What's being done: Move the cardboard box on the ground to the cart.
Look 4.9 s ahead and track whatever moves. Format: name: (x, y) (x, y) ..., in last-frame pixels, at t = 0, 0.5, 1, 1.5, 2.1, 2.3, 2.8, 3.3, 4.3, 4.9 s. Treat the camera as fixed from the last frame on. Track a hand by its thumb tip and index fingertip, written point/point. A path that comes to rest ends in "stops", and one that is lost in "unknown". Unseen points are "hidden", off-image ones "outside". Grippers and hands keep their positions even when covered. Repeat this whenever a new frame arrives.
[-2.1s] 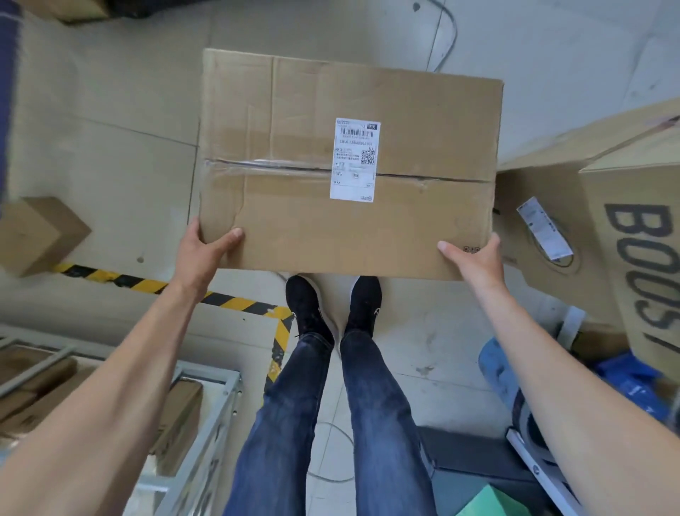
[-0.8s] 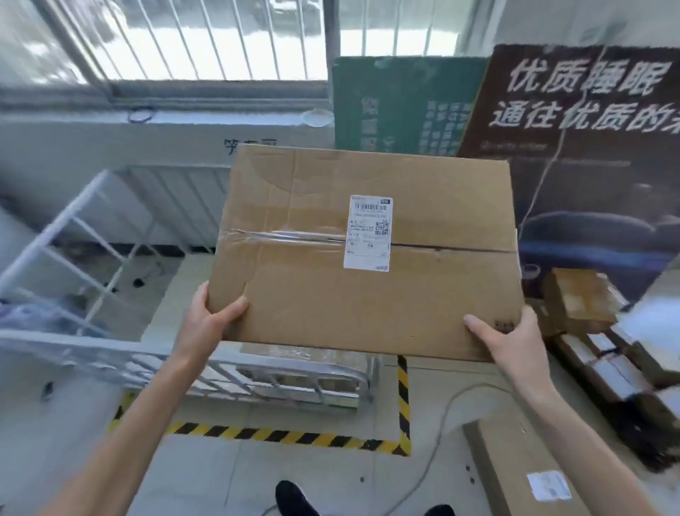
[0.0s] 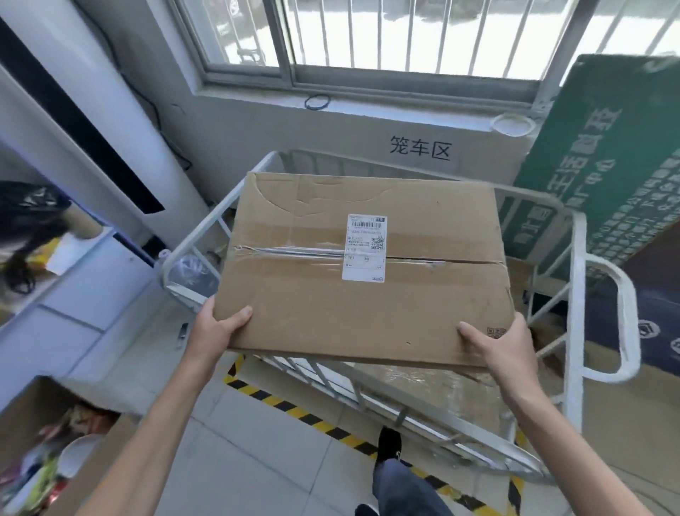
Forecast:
taped cardboard box with white label: (364, 264) (336, 220) (297, 240) (304, 255) (325, 283) (325, 287) (340, 268) (347, 258) (360, 263) (360, 263)
left hand: (249, 308)/(237, 296) (246, 244)/(237, 237) (233, 249)/(228, 244) (253, 265)/(246, 264) (287, 295)/(284, 281) (291, 313)/(296, 292) (310, 292)/(314, 275) (318, 282)/(323, 265) (347, 287)/(368, 272) (441, 484)/(496, 482)
right hand: (459, 324)/(497, 313) (397, 264)/(432, 265) (332, 277)/(366, 286) (333, 284)/(361, 293) (331, 316)/(348, 308) (326, 334)/(342, 313) (350, 309)/(359, 291) (361, 296)/(366, 280) (367, 306)/(396, 293) outside

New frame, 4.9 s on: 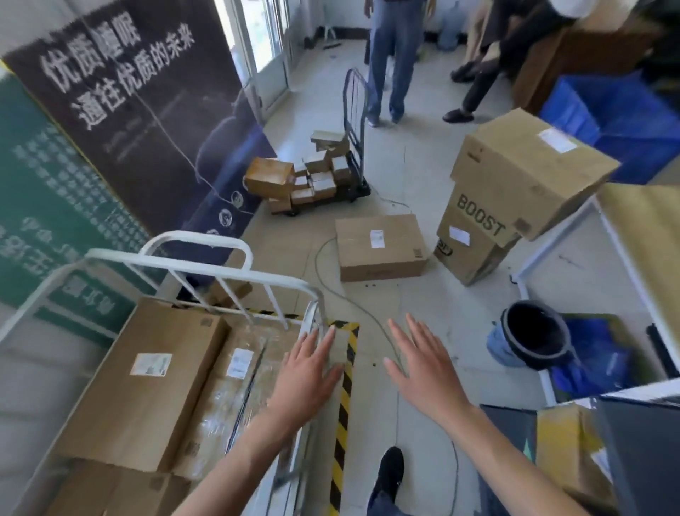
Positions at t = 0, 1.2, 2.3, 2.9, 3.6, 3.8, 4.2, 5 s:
cardboard box with red-stamped label: (380, 245) (380, 245) (380, 245) (376, 238) (369, 163) (360, 141) (319, 127) (259, 309)
left hand: (343, 359)/(331, 321) (420, 168)/(411, 161) (351, 244)/(339, 245) (353, 251)/(344, 254) (334, 172)/(324, 176) (329, 151)/(311, 163) (311, 150)/(290, 172) (351, 408)/(331, 460)
right hand: (387, 355)/(393, 315) (437, 167)/(446, 153) (414, 241)/(424, 236) (412, 248)/(425, 247) (416, 166)/(433, 167) (413, 140)/(425, 139) (378, 109)/(381, 106) (310, 227)/(295, 214)

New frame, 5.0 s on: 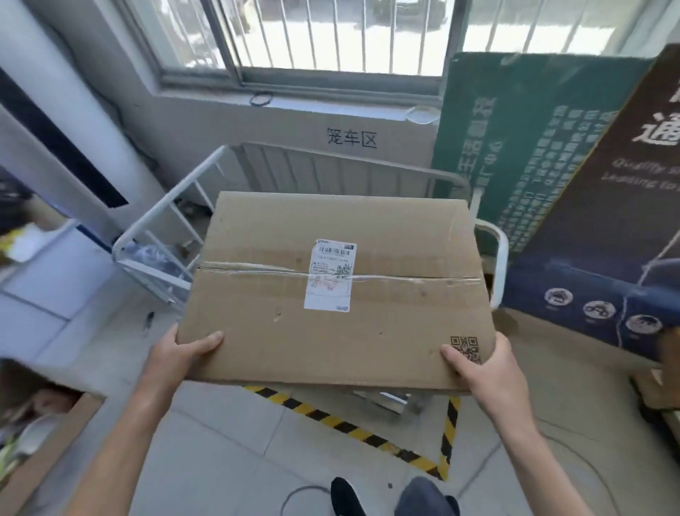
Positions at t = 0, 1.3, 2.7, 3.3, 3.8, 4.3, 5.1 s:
cardboard box with red-stamped label: (338, 285) (243, 204) (264, 293) (265, 301) (261, 283) (266, 303) (270, 283)
left hand: (224, 339)/(214, 328) (176, 214)/(175, 215) (220, 294)/(217, 292) (232, 299)/(230, 297) (255, 287)/(257, 277) (247, 325)/(254, 297) (256, 272)/(259, 264)
right hand: (443, 347)/(474, 335) (276, 230)/(302, 236) (281, 319)/(296, 324) (275, 325)/(287, 316) (276, 311)/(288, 299) (271, 342)/(283, 315) (285, 289)/(299, 277)

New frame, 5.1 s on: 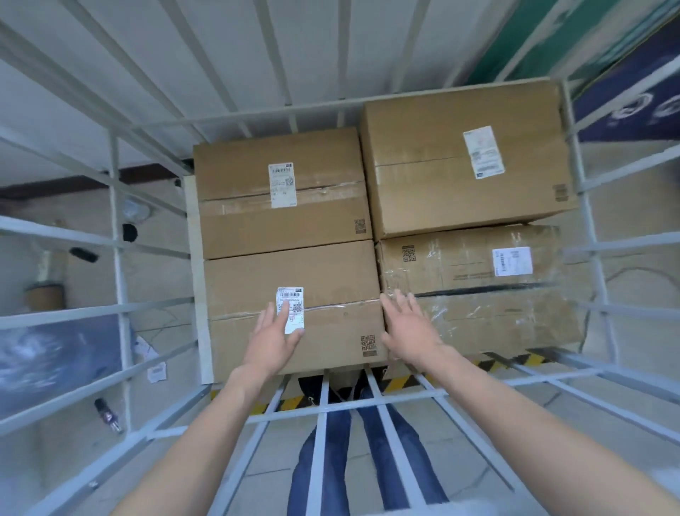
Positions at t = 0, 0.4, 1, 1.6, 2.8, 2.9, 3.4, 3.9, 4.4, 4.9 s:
left hand: (300, 326)/(284, 300) (401, 413)/(387, 342) outside unknown
right hand: (385, 332)/(384, 292) (536, 482)/(570, 403) outside unknown

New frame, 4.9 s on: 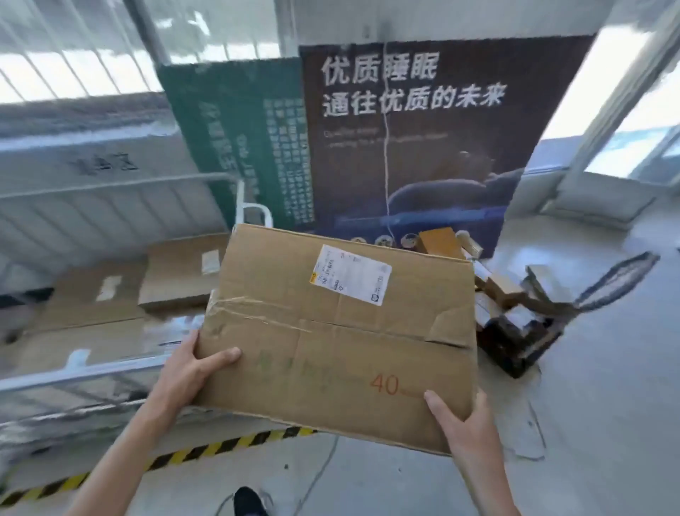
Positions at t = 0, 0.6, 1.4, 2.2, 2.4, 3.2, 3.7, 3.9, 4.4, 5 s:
cardboard box with red 40: (340, 332) (75, 328) (93, 264) (171, 319) (182, 317) (186, 311) (137, 296) stops
left hand: (242, 352)/(224, 332) outside (3, 286)/outside (113, 345)/(101, 337) (126, 342)/(115, 334) (133, 337)/(120, 332) (137, 286)/(144, 266) (149, 282)/(163, 260) (288, 499)/(330, 465) outside
right hand: (425, 395)/(452, 390) (153, 343)/(186, 338) (154, 264)/(169, 261) (210, 326)/(232, 320) (219, 325)/(242, 318) (194, 325)/(216, 308) (166, 289)/(191, 268) (166, 290)/(199, 270) outside outside

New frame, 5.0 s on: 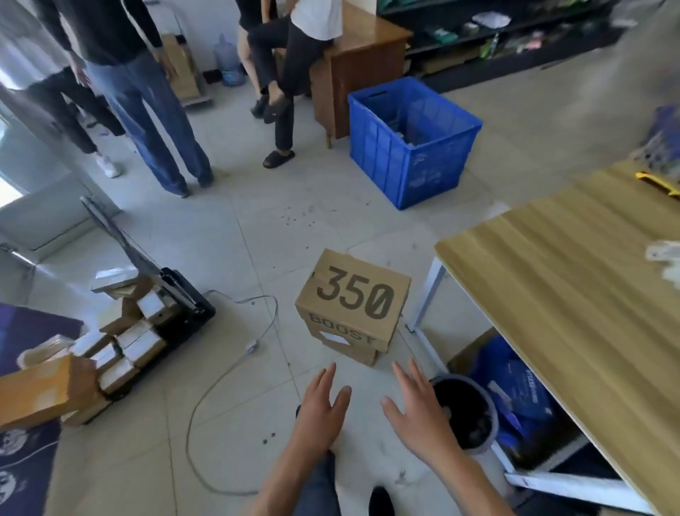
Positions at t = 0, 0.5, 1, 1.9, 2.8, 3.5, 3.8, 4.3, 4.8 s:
350 BOOST shoe box: (353, 298) (353, 298) (360, 316) (233, 296) outside hidden outside outside outside
left hand: (345, 384)/(329, 361) (322, 293)/(311, 282) (322, 287)/(300, 284) (195, 323)/(185, 336) unknown
right hand: (383, 393)/(394, 357) (359, 314)/(375, 296) (374, 308)/(403, 299) (274, 256)/(282, 225) outside outside outside outside outside

